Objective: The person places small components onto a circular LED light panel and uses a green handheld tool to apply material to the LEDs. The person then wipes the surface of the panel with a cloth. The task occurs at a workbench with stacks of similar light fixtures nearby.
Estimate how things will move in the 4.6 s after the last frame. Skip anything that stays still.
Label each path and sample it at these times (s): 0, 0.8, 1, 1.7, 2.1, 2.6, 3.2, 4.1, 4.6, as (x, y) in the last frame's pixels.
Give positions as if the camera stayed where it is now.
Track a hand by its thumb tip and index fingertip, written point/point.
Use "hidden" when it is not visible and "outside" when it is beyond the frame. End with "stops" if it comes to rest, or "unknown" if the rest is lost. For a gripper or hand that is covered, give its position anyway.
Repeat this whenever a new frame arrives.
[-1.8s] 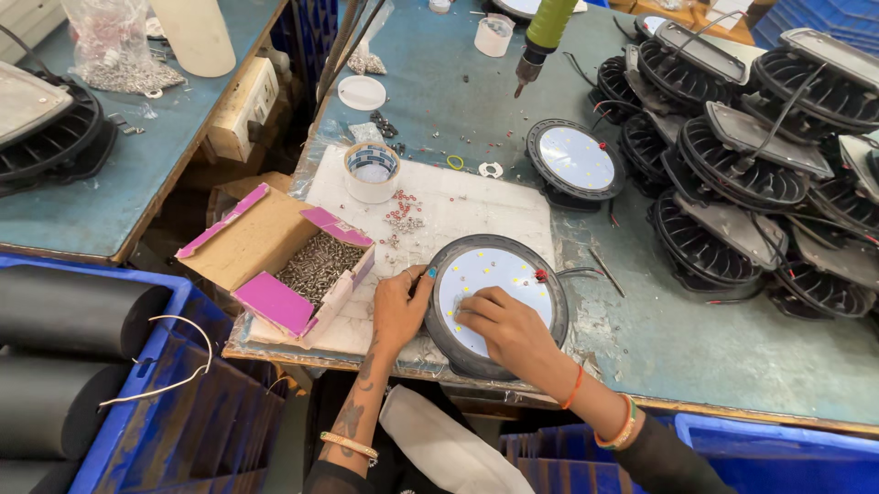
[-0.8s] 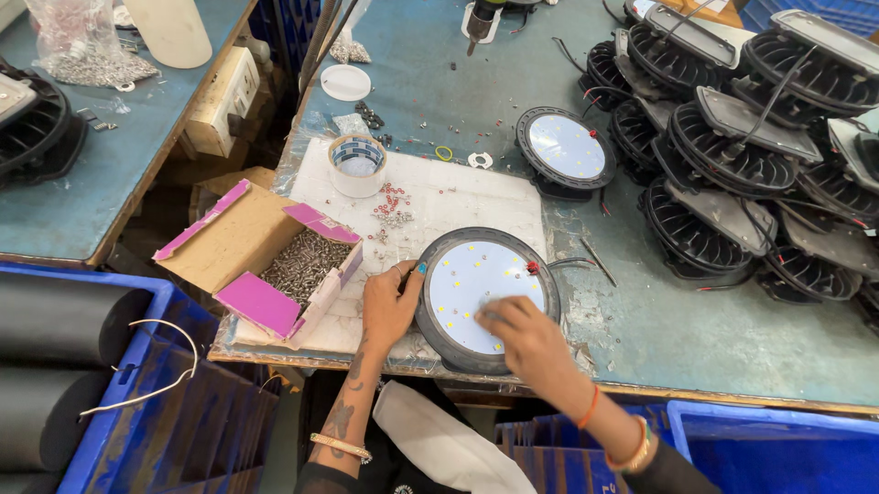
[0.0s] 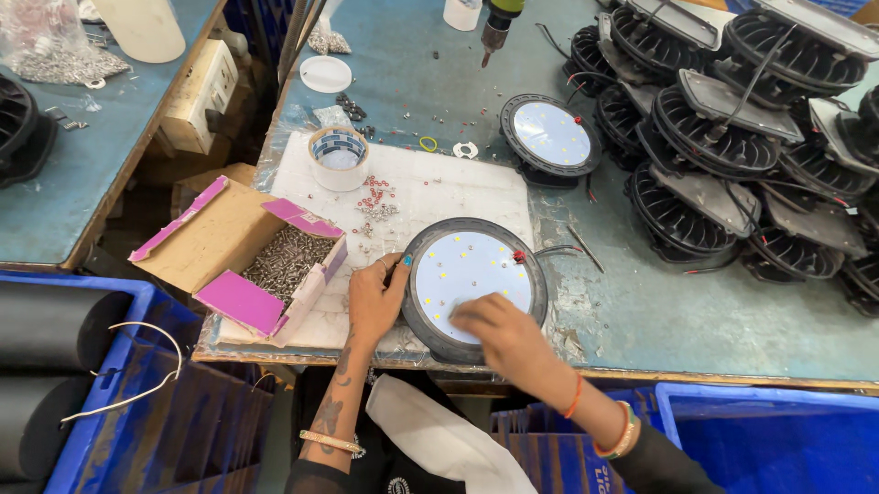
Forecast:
small grey-blue wiping cloth: (457, 316) (469, 346) (525, 301) (493, 321) (503, 323) (500, 307) (503, 303) (486, 272) (484, 242)
right hand: (487, 336)/(456, 320) (497, 355)/(472, 348) (544, 313)/(522, 299) (516, 346)/(488, 330) (527, 347)/(499, 331) (521, 335)/(492, 316) (524, 325)/(495, 308) (504, 289)/(481, 276) (497, 250)/(480, 245)

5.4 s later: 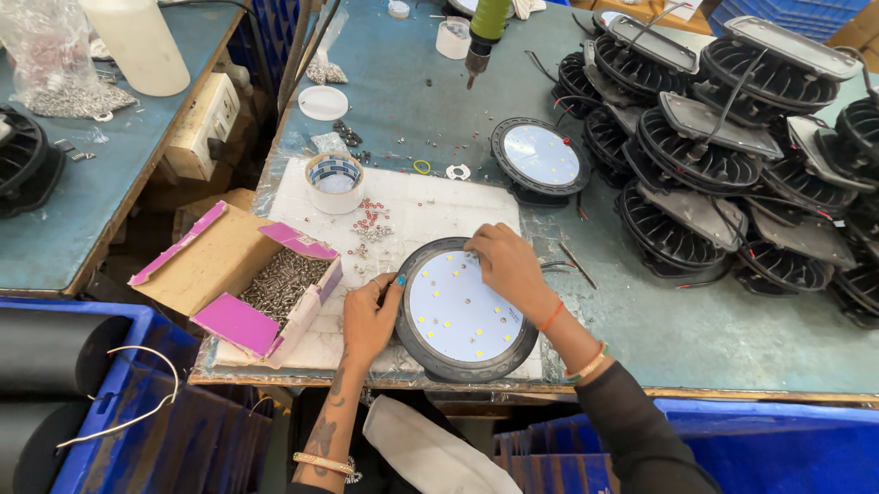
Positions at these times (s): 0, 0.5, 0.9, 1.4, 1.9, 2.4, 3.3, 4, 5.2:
small grey-blue wiping cloth: (474, 251) (477, 257) (479, 264) (470, 251) (456, 260) (472, 257) (494, 265) hidden (506, 282)
right hand: (480, 251)/(468, 250) (480, 261)/(471, 262) (488, 269)/(474, 269) (471, 255)/(465, 252) (460, 262)/(451, 262) (477, 254)/(468, 257) (506, 267)/(490, 264) (498, 272)/(506, 275) (496, 288)/(500, 281)

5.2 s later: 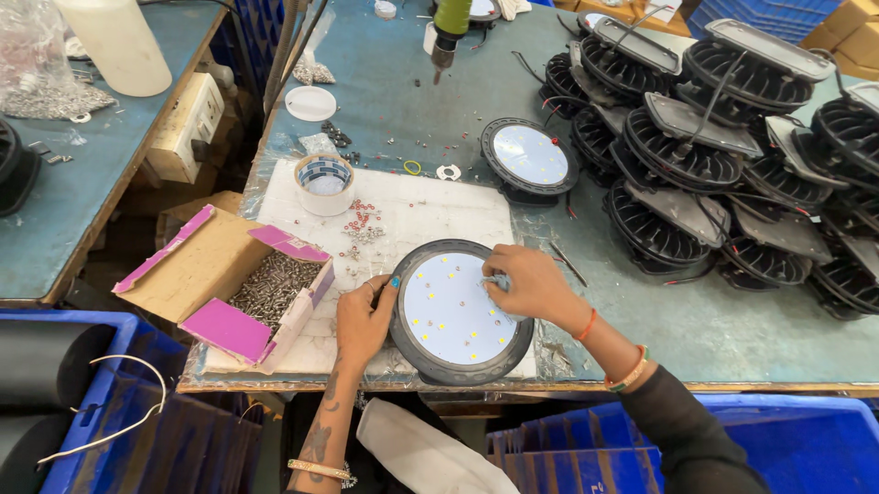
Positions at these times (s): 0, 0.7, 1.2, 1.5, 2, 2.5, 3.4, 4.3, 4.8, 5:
small grey-blue wiping cloth: (499, 281) (531, 260) (514, 284) (615, 238) (523, 274) (529, 280) (500, 322) (523, 308) (517, 331) (526, 312)
right hand: (489, 287)/(492, 280) (527, 238)/(528, 227) (517, 290)/(505, 277) (624, 243)/(617, 221) (538, 273)/(528, 261) (542, 278)/(525, 272) (524, 348)/(494, 330) (538, 333)/(513, 316) (536, 353)/(509, 340) (545, 334)/(517, 321)

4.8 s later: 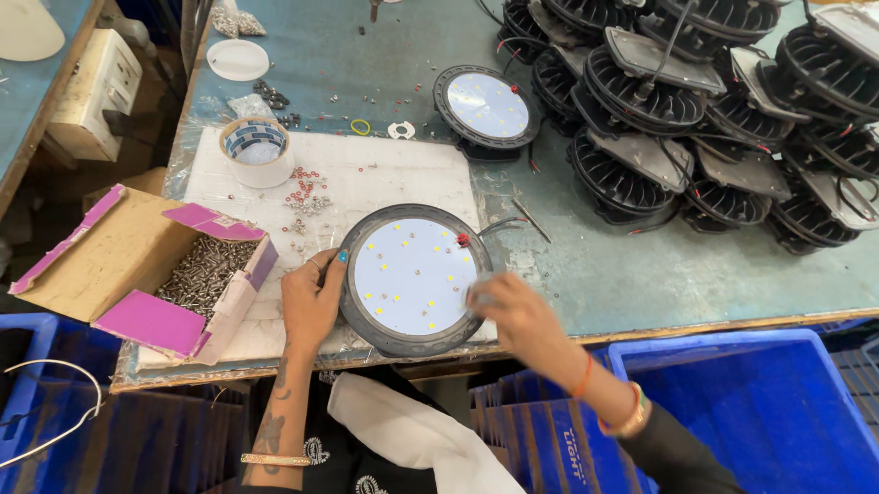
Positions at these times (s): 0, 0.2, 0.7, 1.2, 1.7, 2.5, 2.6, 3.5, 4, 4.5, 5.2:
small grey-blue wiping cloth: (479, 296) (488, 276) (518, 287) (495, 280) (520, 271) hidden hidden hidden hidden hidden (484, 303)
right hand: (500, 317)/(471, 307) (508, 297)/(479, 286) (531, 293)/(511, 278) (518, 287)/(498, 277) (527, 292)/(513, 278) (509, 326)/(484, 312) (508, 324)/(488, 314) (529, 314)/(494, 289) (533, 311)/(499, 286) (540, 303)/(531, 302) (506, 317)/(483, 309)

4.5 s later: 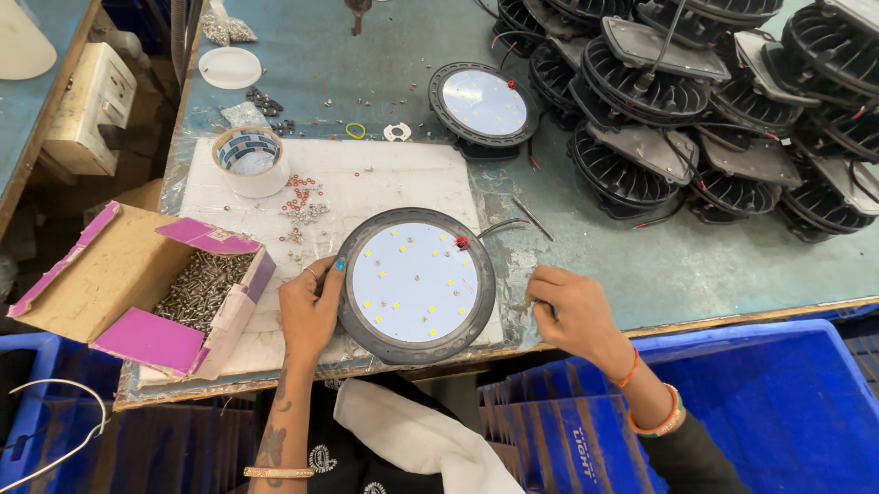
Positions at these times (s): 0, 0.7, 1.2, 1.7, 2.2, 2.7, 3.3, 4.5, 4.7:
small grey-blue wiping cloth: hidden (485, 304) (440, 311) (452, 278) (438, 350) (440, 230) (367, 345) (531, 253) (547, 228)
left hand: (339, 264)/(339, 260) (340, 264)/(340, 261) (341, 263)/(339, 259) (340, 262)/(341, 258) (341, 262)/(344, 259) (326, 258)/(337, 255) (302, 256)/(310, 233) (340, 264)/(336, 251) (333, 262)/(328, 249)
right hand: (542, 302)/(533, 301) (508, 318)/(484, 310) (479, 326)/(438, 322) (484, 290)/(455, 277) (488, 360)/(447, 356) (483, 240)/(447, 229) (419, 351)/(383, 356) (558, 263)/(533, 263) (564, 244)/(548, 230)

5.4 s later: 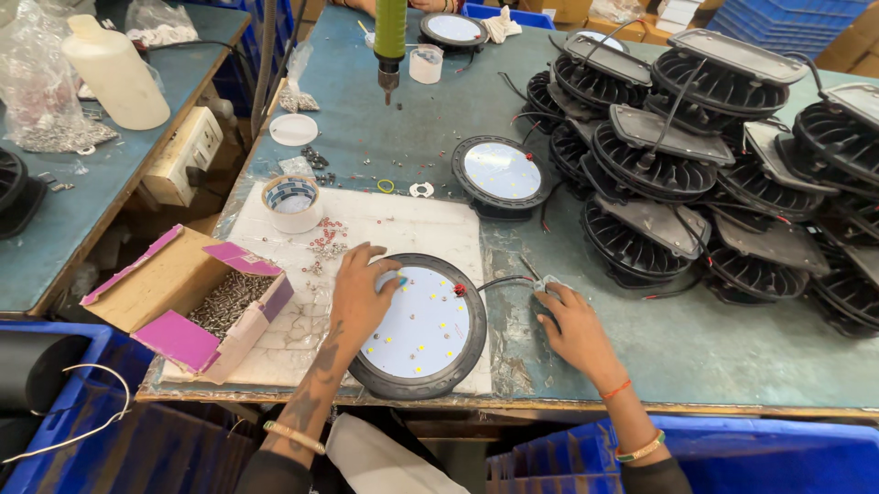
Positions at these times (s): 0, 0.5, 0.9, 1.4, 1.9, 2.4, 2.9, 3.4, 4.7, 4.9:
small grey-blue wiping cloth: (552, 288) (550, 295) (475, 269) (448, 270) (423, 270) (406, 283) (404, 281) (416, 273) (427, 294) (436, 325)
left hand: (395, 281)/(395, 266) (296, 254)/(289, 261) (350, 319)/(328, 284) (354, 323)/(338, 291) (350, 321)/(334, 292) (346, 320)/(334, 293) (345, 320)/(336, 293) stops
right hand: (542, 318)/(537, 292) (548, 308)/(549, 294) (480, 274)/(469, 262) (468, 274)/(446, 267) (445, 285)/(425, 280) (422, 292)/(407, 287) (417, 292)/(403, 286) (429, 284)/(413, 278) (446, 302)/(429, 299) (448, 331)/(435, 330)

